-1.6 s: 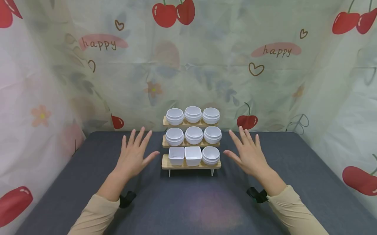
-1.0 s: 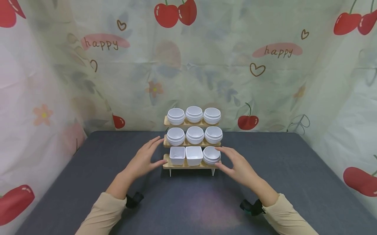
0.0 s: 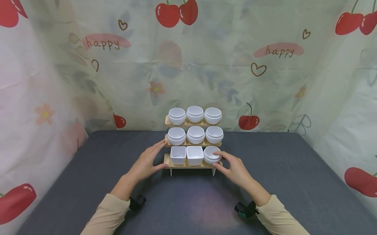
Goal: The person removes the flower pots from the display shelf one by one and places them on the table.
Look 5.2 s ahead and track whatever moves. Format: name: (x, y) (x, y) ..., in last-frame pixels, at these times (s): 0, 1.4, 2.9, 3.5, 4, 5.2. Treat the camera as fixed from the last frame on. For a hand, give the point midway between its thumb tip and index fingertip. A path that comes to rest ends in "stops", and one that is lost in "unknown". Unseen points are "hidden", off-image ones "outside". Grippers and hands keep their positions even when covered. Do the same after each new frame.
round white flower pot: (212, 155) (216, 153) (206, 160) (200, 166) (194, 170) (181, 180)
right hand: (212, 158) (216, 158) (209, 166) (202, 171) (197, 175) (184, 184)

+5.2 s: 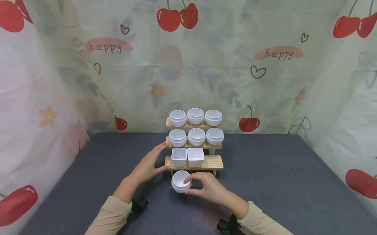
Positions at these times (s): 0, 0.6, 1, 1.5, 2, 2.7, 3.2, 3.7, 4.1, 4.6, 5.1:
round white flower pot: (181, 181) (176, 183) (175, 185) (172, 184) stops
right hand: (185, 185) (179, 187) (178, 187) (176, 187) (174, 187) (173, 187) (174, 188) (176, 184) (178, 181) (185, 175) (195, 166)

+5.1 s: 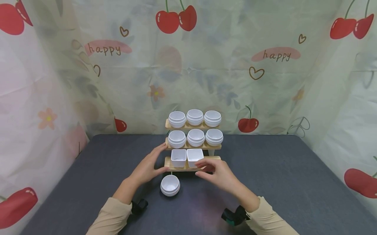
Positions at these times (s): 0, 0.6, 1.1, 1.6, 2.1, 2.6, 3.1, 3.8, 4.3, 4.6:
right hand: (195, 167) (203, 157) (201, 157) (198, 158) (198, 160) (198, 160) (198, 160) (199, 161) stops

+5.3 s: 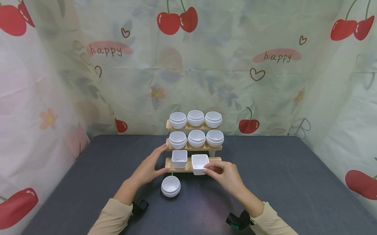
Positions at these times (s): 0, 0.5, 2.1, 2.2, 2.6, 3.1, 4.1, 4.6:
square white flower pot: (200, 164) (199, 170) (195, 180) (195, 179) (193, 182) (192, 183) stops
right hand: (204, 168) (202, 173) (198, 183) (198, 183) (197, 184) (195, 186) stops

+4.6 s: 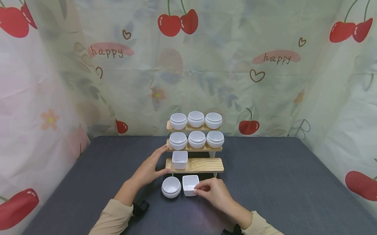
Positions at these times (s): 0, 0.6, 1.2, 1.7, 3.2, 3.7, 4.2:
right hand: (194, 188) (194, 188) (195, 186) (197, 177) (185, 160) stops

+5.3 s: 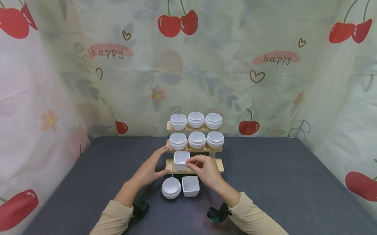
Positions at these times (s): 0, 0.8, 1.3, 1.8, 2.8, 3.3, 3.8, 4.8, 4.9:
square white flower pot: (181, 161) (187, 161) (191, 161) (195, 162) (202, 166) (205, 167) (207, 168) (210, 172) (210, 172)
right hand: (186, 162) (192, 163) (196, 163) (199, 164) (206, 168) (209, 169) (212, 171) (215, 175) (215, 175)

